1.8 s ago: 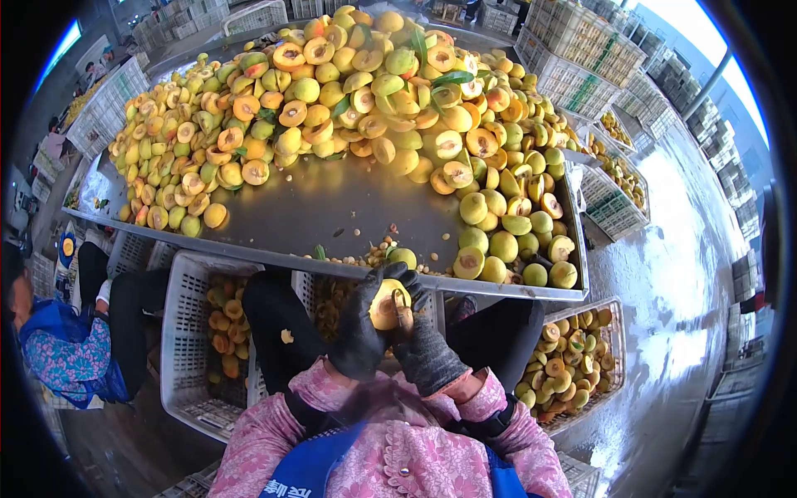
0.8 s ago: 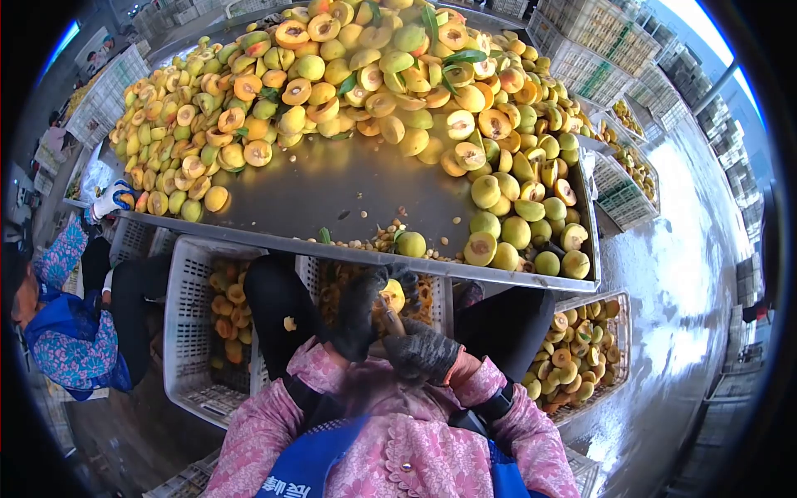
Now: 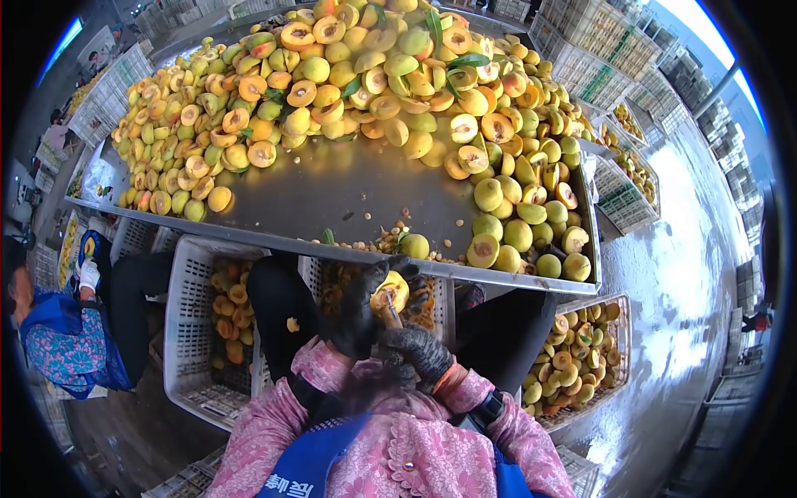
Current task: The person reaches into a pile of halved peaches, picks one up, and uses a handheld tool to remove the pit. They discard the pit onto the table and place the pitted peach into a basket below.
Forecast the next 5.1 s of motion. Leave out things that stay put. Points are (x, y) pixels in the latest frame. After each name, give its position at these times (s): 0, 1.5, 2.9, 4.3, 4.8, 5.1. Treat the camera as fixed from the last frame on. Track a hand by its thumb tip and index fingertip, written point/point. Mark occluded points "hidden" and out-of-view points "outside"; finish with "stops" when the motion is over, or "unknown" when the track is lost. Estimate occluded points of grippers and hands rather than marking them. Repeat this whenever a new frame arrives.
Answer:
wooden-handled pitting tool: (390, 315) (476, 319) (428, 306) (398, 323) stops
yellow-green peach half: (482, 250) (462, 245) (416, 296) (397, 303) stops
left hand: (391, 284)/(400, 267) (460, 247)/(468, 230) (418, 285)/(431, 266) (397, 279)/(414, 287) (390, 279)/(406, 287) (400, 283)/(410, 288)
right hand: (389, 335)/(380, 339) (464, 331)/(461, 331) (422, 328)/(421, 287) (394, 351)/(383, 343) (393, 352)/(378, 333) (399, 352)/(384, 339)

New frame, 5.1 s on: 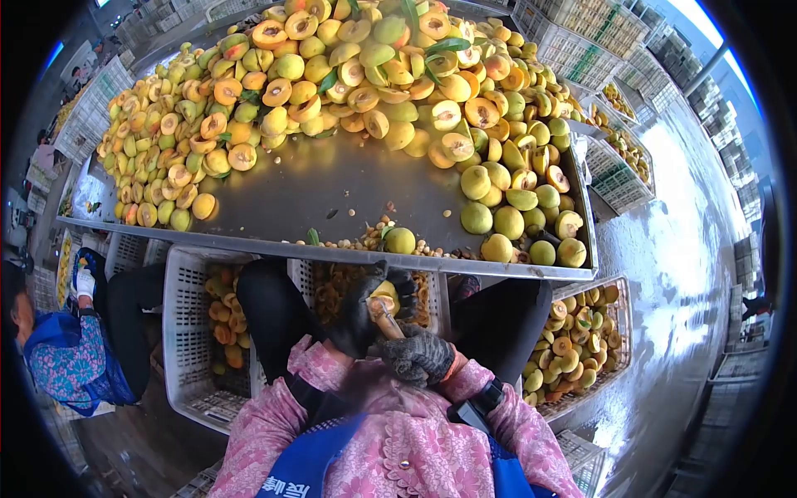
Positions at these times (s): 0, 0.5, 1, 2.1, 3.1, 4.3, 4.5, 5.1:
wooden-handled pitting tool: (386, 322) (390, 324) hidden (422, 310) (404, 286) (389, 294) (385, 301) (385, 314)
green-skinned peach half: (400, 240) (400, 240) hidden (387, 196) (385, 269) (380, 279) (379, 283) (386, 288)
left hand: (386, 282)/(397, 285) (255, 243)/(248, 232) (412, 239)/(404, 221) (390, 208)/(398, 186) (374, 242)/(405, 238) (375, 257)/(396, 250) (368, 255)/(394, 256) (379, 258)/(403, 274)
right hand: (390, 351)/(374, 339) (390, 343)/(396, 334) (411, 337)/(409, 319) (421, 325)/(424, 323) (398, 321)/(392, 292) (392, 319)/(379, 277) (390, 322)/(374, 284) (393, 342)/(373, 326)

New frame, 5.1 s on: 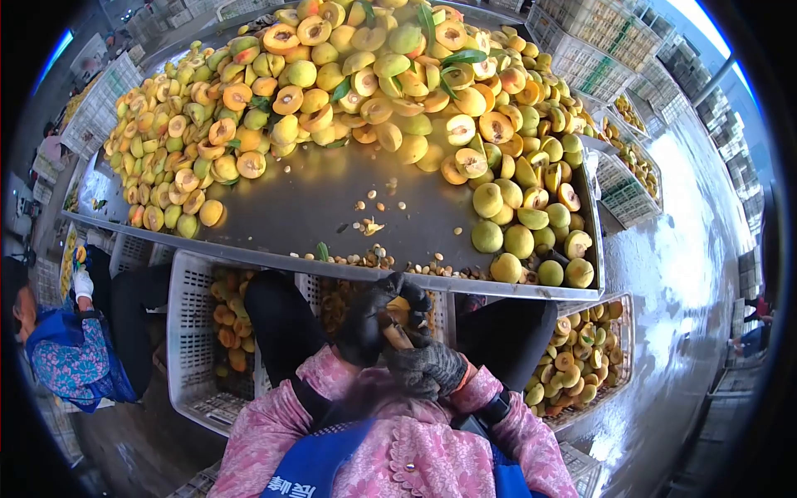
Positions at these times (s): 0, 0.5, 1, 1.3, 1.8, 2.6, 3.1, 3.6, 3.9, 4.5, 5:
wooden-handled pitting tool: (394, 334) hidden hidden hidden (445, 314) (398, 314) (397, 315) (396, 315) (395, 315) (392, 341) (395, 341)
yellow peach half: (471, 163) (471, 163) (474, 162) (473, 170) (361, 228) (375, 296) (378, 298) (384, 301) (389, 300) (394, 318) (239, 284)
left hand: (391, 281)/(414, 297) (213, 260)/(213, 252) (471, 152)/(458, 137) (486, 169)/(474, 159) (340, 206)/(374, 197) (360, 280)/(381, 259) (364, 285)/(382, 263) (356, 281)/(391, 265) (374, 284)/(396, 268) (389, 291)/(410, 298) (231, 271)/(236, 254)
right hand: (401, 361)/(381, 346) (401, 355)/(402, 343) (414, 352)/(418, 348) (414, 350)/(418, 340) (444, 343)/(437, 329) (402, 352)/(394, 338) (400, 366)/(388, 331) (396, 360)/(388, 322) (393, 349)/(390, 311) (405, 344)/(391, 342) (402, 360)/(407, 349)

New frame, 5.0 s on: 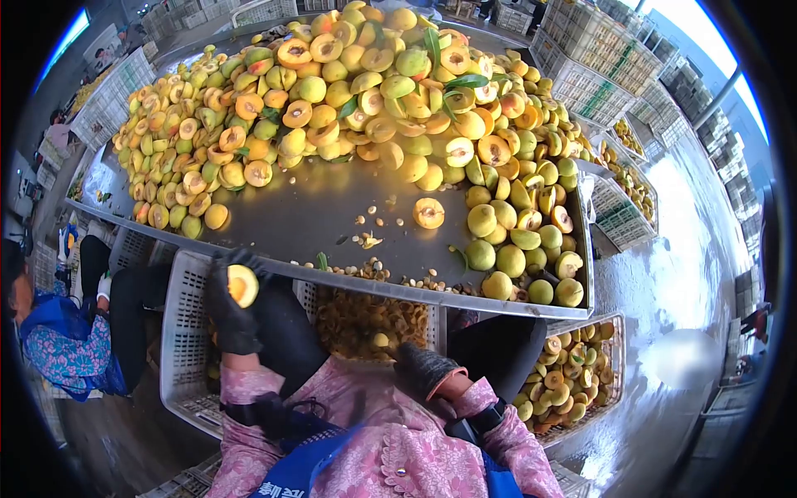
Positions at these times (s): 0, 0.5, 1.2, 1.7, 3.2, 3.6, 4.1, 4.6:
wooden-handled pitting tool: (387, 351) (414, 339) (403, 349) (412, 316) (386, 339) (381, 346) (395, 360) (408, 344)
orange peach half: (428, 213) (436, 211) (364, 272) (386, 318) (382, 323) (376, 324) (322, 307) hidden
left hand: (235, 272)/(240, 256) (430, 202)/(416, 182) (356, 247)/(380, 240) (400, 324)/(410, 300) (365, 305)/(394, 296) (364, 308)/(386, 304) (328, 302)/(320, 275) (391, 212)/(388, 203)
right hand: (393, 369)/(398, 359) (414, 362)/(423, 352) (399, 368)/(402, 361) (401, 346)/(401, 322) (380, 365)/(373, 347) (380, 374)/(370, 365) (399, 384)/(382, 364) (403, 362)/(402, 350)

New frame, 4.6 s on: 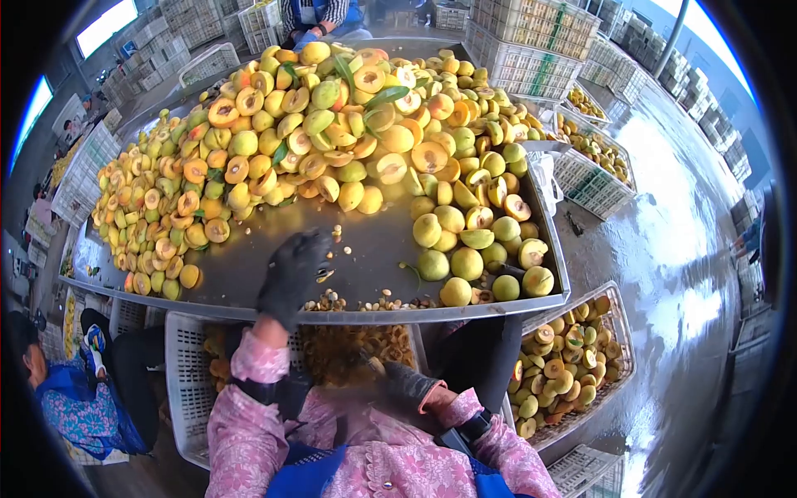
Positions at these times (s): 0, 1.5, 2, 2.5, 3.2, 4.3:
wooden-handled pitting tool: (376, 365) (377, 346) (359, 356) (357, 367) (351, 382) (401, 358)
yellow-green peach half: (427, 230) (353, 338) (347, 342) (349, 348) (228, 345) hidden
pale green peach half: (432, 264) (432, 264) (432, 264) (432, 264) (432, 264) (372, 278)
left hand: (322, 246)/(321, 237) (356, 327)/(367, 307) (338, 324)/(360, 315) (348, 340)/(356, 327) (216, 330)/(225, 315) (358, 254)/(394, 255)
right hand: (374, 383)/(373, 371) (376, 391)/(367, 360) (353, 385)/(344, 370) (360, 403)/(351, 397) (349, 396)/(351, 393) (401, 384)/(395, 370)

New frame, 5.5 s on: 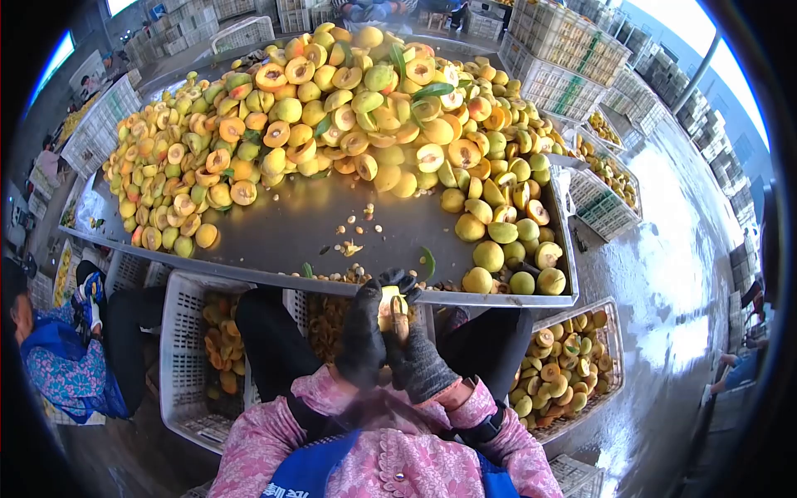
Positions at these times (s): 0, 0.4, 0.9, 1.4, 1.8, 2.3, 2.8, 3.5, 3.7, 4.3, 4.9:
wooden-handled pitting tool: (400, 319) (391, 327) (386, 338) (374, 337) (367, 333) (361, 335) (357, 336) (356, 340) (355, 340) (356, 348) (358, 348)
pale green peach half: (391, 306) (385, 310) (381, 316) (371, 317) (365, 315) (358, 312) (352, 310) (347, 314) (347, 317) (352, 326) (358, 324)
left hand: (369, 286)/(399, 275) (369, 292)/(394, 287) (371, 308)/(382, 300) (376, 319)/(375, 299) (356, 301)/(375, 302) (347, 300)/(367, 294) (342, 297)/(359, 289) (335, 303)/(352, 291) (338, 309)/(349, 298) (341, 309)/(361, 307) (354, 310)/(363, 297)
right hand: (385, 345)/(390, 307) (382, 355)/(374, 340) (381, 362)/(376, 354) (370, 362)/(368, 350) (364, 360)/(360, 336) (359, 358)/(352, 328) (356, 354)/(348, 331) (351, 362)/(348, 339) (350, 366)/(351, 342) (348, 369)/(343, 360) (360, 377)/(350, 367)

